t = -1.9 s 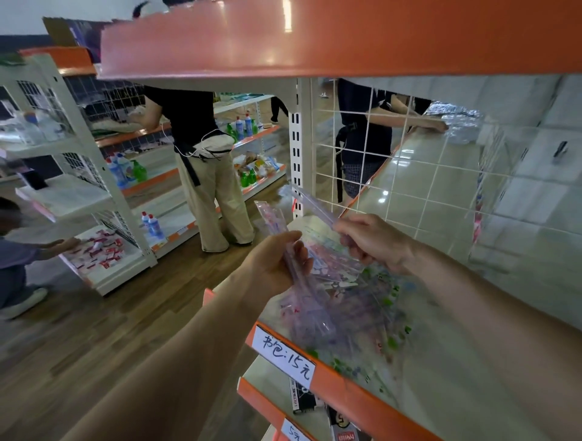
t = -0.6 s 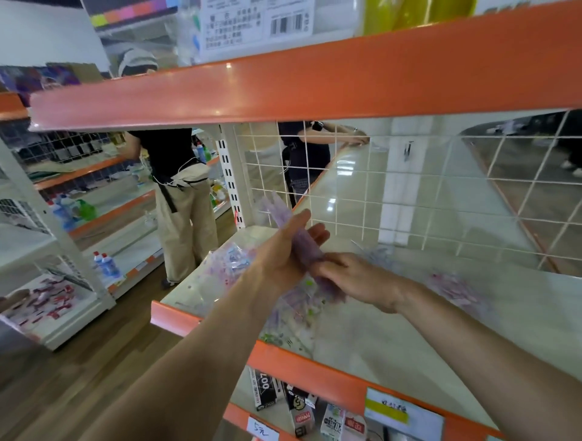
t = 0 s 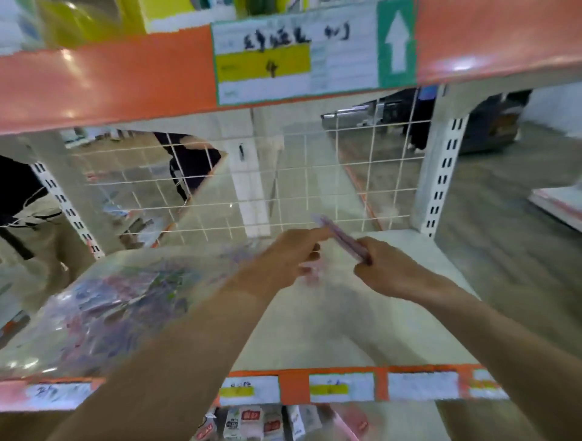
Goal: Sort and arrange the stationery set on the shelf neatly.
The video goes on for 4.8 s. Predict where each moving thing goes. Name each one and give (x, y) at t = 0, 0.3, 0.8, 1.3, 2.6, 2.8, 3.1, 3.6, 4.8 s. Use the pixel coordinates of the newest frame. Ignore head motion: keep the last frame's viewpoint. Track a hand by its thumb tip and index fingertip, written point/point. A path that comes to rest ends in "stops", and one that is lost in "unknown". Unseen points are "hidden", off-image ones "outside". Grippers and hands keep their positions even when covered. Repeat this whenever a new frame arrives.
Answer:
purple ruler bundle: (346, 240) (418, 260) (395, 269) stops
green-patterned set square: hidden hidden hidden hidden (14, 327) (16, 325) (36, 313) (51, 286) (127, 263)
blue-patterned set square: hidden hidden hidden (105, 291) (105, 291) (105, 290) (109, 292) (131, 266) (265, 243)
left hand: (332, 233)/(329, 241) (352, 241)/(352, 244) (229, 233)/(229, 234) (67, 318)/(72, 314) (16, 321)/(19, 319) (17, 318)/(20, 317) (34, 306)/(40, 305) (46, 280)/(49, 275) (124, 259)/(125, 248)
right hand: (357, 263)/(351, 256) (416, 277)/(424, 271) (315, 252)/(311, 245) (148, 298)/(165, 277) (72, 292)/(105, 274) (88, 301)/(111, 283) (104, 304)/(117, 300) (131, 268)/(134, 272) (284, 246)/(279, 247)

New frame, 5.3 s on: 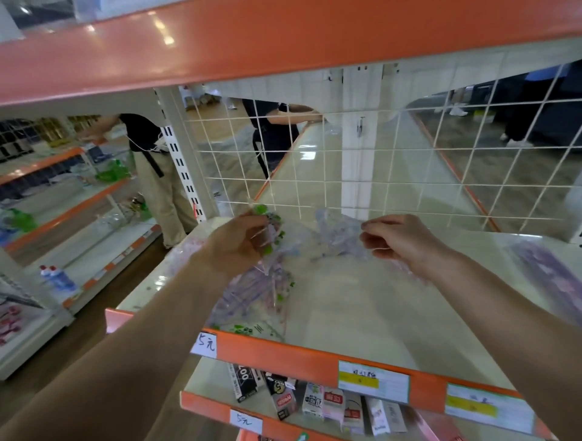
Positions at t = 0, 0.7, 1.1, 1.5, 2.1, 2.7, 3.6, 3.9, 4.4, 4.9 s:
green-patterned set square: (270, 229) (318, 217) (371, 238) (348, 275) (338, 255) (405, 290) hidden hidden hidden hidden
blue-patterned set square: (338, 227) (420, 214) (416, 232) (370, 299) (343, 329) stops
left hand: (269, 224)/(269, 216) (316, 214)/(321, 210) (371, 233)/(379, 231) (348, 265)/(355, 258) (324, 248)/(328, 239) (345, 267)/(352, 260) (207, 284)/(189, 293) (230, 293)/(197, 290) (211, 300)/(191, 298) (207, 296)/(196, 303)
right hand: (364, 227)/(361, 228) (453, 219)/(452, 207) (451, 240)/(446, 230) (392, 307)/(387, 290) (407, 271)/(392, 267) (416, 284)/(414, 286) (248, 253)/(257, 235) (246, 256)/(256, 235) (256, 305)/(261, 279) (258, 306)/(269, 293)

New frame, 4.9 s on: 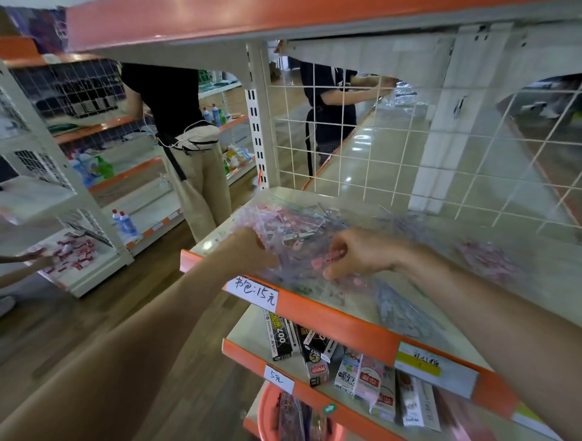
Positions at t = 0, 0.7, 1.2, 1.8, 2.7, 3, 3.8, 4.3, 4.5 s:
pink-patterned clear set square: (327, 262) (285, 222) (333, 207) (501, 255) (493, 265) stops
clear purple ruler: hidden (259, 205) (284, 194) (402, 234) (462, 266) (477, 285) outside outside hidden
clear purple set square: hidden (267, 226) (291, 224) (389, 237) (435, 225) (450, 229) (549, 235) (489, 218) (462, 198)
left hand: (272, 255)/(262, 260) (285, 221)/(289, 220) (286, 207)/(288, 198) (396, 234)/(399, 230) (433, 235)/(445, 230) (450, 243)/(457, 232) (557, 257)/(562, 238) (476, 227)/(494, 212) (446, 201)/(462, 190)
right hand: (322, 274)/(332, 264) (281, 214)/(284, 223) (336, 199)/(334, 195) (516, 248)/(519, 244) (496, 240)/(492, 237) (491, 239)/(494, 232) outside outside (514, 198)/(515, 199)

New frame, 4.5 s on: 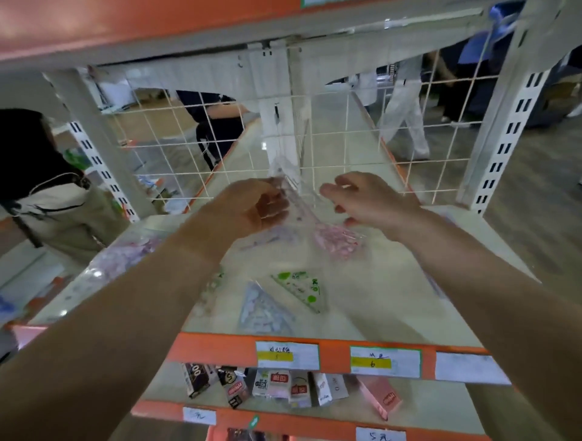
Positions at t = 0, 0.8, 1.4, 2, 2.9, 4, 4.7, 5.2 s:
clear purple set square: (296, 193) (286, 211) (279, 225) stops
pink-patterned ruler: hidden hidden hidden hidden hidden (106, 237) (115, 158) (98, 209)
blue-patterned ruler: hidden hidden hidden hidden hidden hidden (184, 213) (146, 261)
pink heart-patterned protractor: hidden hidden hidden hidden hidden (138, 239) (152, 181) (119, 219)
green-patterned set square: hidden hidden hidden hidden hidden hidden (126, 229) (64, 248)
left hand: (278, 200)/(283, 187) (127, 259)/(125, 262) (145, 301)/(127, 282) (172, 316)/(162, 292) (177, 313)/(168, 282) (144, 261)/(131, 245) (103, 229)/(113, 237) (123, 223)/(144, 231)
right hand: (317, 186)/(330, 185) (199, 247)/(225, 247) (170, 281)/(187, 275) (177, 284)/(197, 287) (194, 247)/(210, 238) (143, 251)/(156, 248) (157, 193)/(158, 193) (126, 233)/(126, 249)

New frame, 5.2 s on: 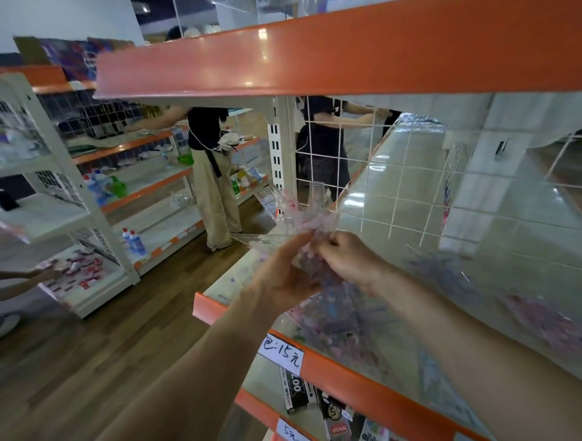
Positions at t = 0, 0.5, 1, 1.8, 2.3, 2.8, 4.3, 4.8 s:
pink-patterned ruler: (296, 214) (314, 216) (354, 218) outside outside stops
blue-patterned ruler: (326, 277) (318, 317) (316, 330) (559, 384) outside outside outside outside
pink heart-patterned protractor: (311, 227) (321, 258) (339, 273) outside outside outside outside outside
green-patterned set square: (264, 243) (271, 249) (289, 246) (549, 276) (554, 287) (552, 271) outside outside
left hand: (316, 234)/(333, 247) (322, 263)/(338, 262) (340, 278)/(353, 278) outside outside outside outside outside
right hand: (310, 242)/(309, 259) (337, 218)/(331, 227) (353, 218)/(356, 224) outside outside outside outside outside

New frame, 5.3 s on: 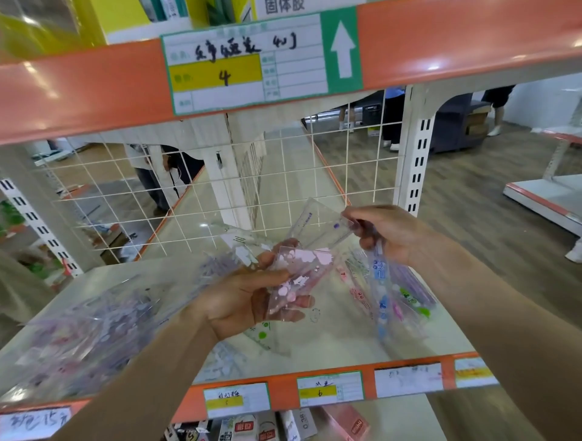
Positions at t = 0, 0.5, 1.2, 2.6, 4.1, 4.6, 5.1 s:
blue-patterned ruler: (380, 284) (405, 270) (387, 290) (373, 323) hidden hidden hidden
pink heart-patterned protractor: (300, 273) (247, 279) (225, 278) (284, 237) (262, 277) stops
green-patterned set square: (246, 246) (198, 254) (167, 261) (154, 265) (171, 258) (249, 325) hidden
clear ruler with purple dots: (335, 232) (350, 207) (335, 267) (354, 312) hidden hidden hidden
clear set square with purple print: (307, 223) (257, 245) (233, 247) (213, 264) hidden (202, 268) (202, 268)
left hand: (291, 277)/(306, 245) (238, 282)/(253, 266) (219, 284)/(234, 269) (194, 286)/(197, 269) (178, 283)/(180, 282) (60, 315)/(67, 311) (61, 355)/(46, 325)
right hand: (341, 215)/(342, 219) (383, 208)/(385, 211) (353, 211)/(355, 229) (290, 232)/(291, 246) (187, 259)/(184, 252) (202, 297)/(189, 285) (118, 316)/(111, 301)

